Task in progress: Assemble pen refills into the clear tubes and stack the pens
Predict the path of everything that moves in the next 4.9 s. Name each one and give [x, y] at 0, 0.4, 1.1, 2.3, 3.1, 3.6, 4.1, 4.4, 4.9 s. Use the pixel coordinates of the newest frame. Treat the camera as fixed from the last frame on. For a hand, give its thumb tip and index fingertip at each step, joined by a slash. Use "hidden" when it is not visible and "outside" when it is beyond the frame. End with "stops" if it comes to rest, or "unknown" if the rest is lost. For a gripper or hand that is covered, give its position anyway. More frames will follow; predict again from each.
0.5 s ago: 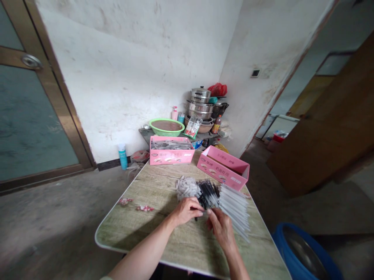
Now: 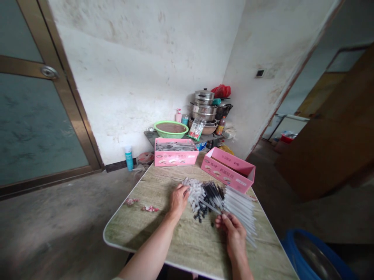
clear pen tube: [212, 208] [211, 209] [211, 209] [206, 210] [165, 179] [162, 179] stops
left hand: [188, 192]/[192, 189] [191, 191]/[192, 188] [195, 194]/[197, 192] [198, 199]/[198, 200] [155, 174]/[157, 172] [151, 176]/[153, 173] [185, 192]/[188, 189] [186, 191]/[188, 190] [203, 202]/[204, 200]
right hand: [223, 216]/[222, 216] [222, 217]/[221, 215] [221, 217]/[220, 214] [218, 218]/[218, 232] [219, 217]/[213, 217] [219, 218]/[213, 220] [218, 218]/[214, 224] [218, 217]/[213, 220] [230, 218]/[225, 228]

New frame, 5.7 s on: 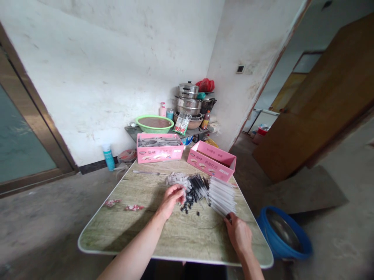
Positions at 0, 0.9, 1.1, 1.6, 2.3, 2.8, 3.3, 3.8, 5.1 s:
clear pen tube: [219, 210] [207, 202] [209, 201] [209, 201] [211, 200] [208, 202] [217, 203] [224, 205] [219, 205]
black pen refill: hidden hidden hidden hidden hidden [199, 192] [181, 180] [188, 192] hidden
left hand: [184, 191]/[185, 189] [191, 197]/[194, 197] [197, 196]/[200, 194] [197, 196]/[200, 197] [200, 198]/[199, 200] [200, 198]/[199, 199] [181, 179]/[180, 178] [183, 190]/[181, 188] [201, 216]/[199, 218]
right hand: [227, 219]/[228, 221] [210, 211]/[210, 215] [212, 211]/[211, 214] [212, 210]/[211, 215] [214, 210]/[214, 213] [214, 211]/[213, 206] [217, 208]/[218, 201] [219, 204]/[221, 205] [215, 205]/[217, 206]

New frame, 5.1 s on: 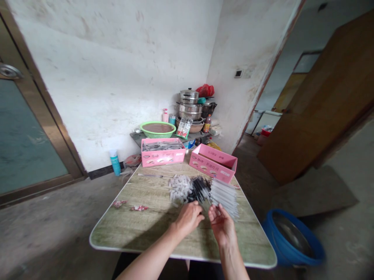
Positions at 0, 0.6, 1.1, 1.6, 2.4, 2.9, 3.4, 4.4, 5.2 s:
clear pen tube: [220, 205] [218, 208] [215, 207] [215, 206] [215, 207] [214, 207] [213, 207] [213, 207] [199, 205]
left hand: [202, 216]/[201, 218] [202, 204]/[201, 202] [203, 206]/[201, 204] [204, 206]/[201, 205] [201, 199]/[200, 200] [200, 201]/[200, 203] [201, 206]/[200, 204] [203, 215]/[202, 208] [187, 188]/[190, 185]
right hand: [216, 204]/[218, 206] [212, 206]/[215, 211] [209, 205]/[212, 209] [209, 205]/[211, 209] [208, 205]/[209, 208] [206, 206]/[208, 210] [204, 207]/[207, 213] [206, 206]/[207, 214] [199, 212]/[201, 221]

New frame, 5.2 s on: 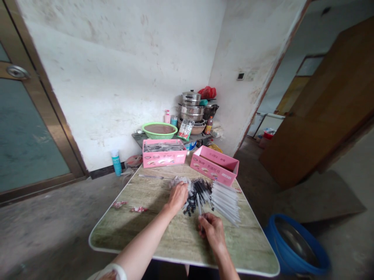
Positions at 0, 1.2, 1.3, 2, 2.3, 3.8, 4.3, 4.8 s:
clear pen tube: [199, 208] [190, 205] [190, 205] [191, 204] [189, 202] [150, 178] stops
left hand: [187, 190]/[190, 188] [187, 194]/[187, 193] [187, 194]/[187, 193] [188, 194]/[190, 192] [187, 193]/[189, 191] [145, 170]/[144, 165] [142, 176]/[140, 175] [153, 177]/[152, 173]
right hand: [200, 215]/[201, 225] [197, 214]/[195, 224] [197, 215]/[194, 223] [193, 212]/[192, 219] [194, 209]/[191, 219] [207, 210]/[202, 214] stops

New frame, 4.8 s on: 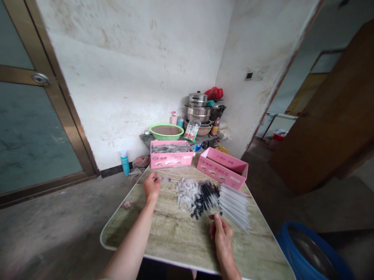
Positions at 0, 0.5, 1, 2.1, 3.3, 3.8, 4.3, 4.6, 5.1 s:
clear pen tube: hidden hidden hidden [226, 201] [235, 192] [214, 199] [214, 207] [214, 212] [217, 214]
left hand: [161, 178]/[160, 174] [202, 196]/[206, 193] [210, 205]/[207, 196] [203, 196]/[204, 190] [203, 212]/[207, 209] [204, 211]/[208, 203] [198, 194]/[200, 192] [198, 197]/[200, 197] [202, 216]/[206, 214]
right hand: [216, 215]/[210, 218] [218, 215]/[213, 222] [235, 216]/[234, 213] [226, 206]/[226, 209] [234, 192]/[237, 196] [218, 195]/[220, 197] unknown

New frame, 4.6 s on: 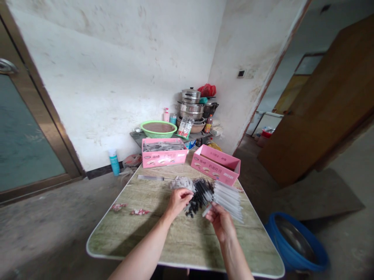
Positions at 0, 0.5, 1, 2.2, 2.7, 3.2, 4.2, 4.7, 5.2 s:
black pen refill: hidden hidden hidden [199, 207] [204, 206] [207, 207] [210, 206] stops
left hand: [193, 196]/[194, 195] [197, 214]/[201, 212] [196, 210]/[197, 210] [197, 208]/[198, 210] [203, 208]/[202, 206] [203, 207]/[201, 206] [202, 206]/[199, 208] [203, 206]/[201, 204] [201, 203]/[199, 207]
right hand: [211, 203]/[213, 205] [216, 207]/[217, 209] [216, 208]/[218, 210] stops

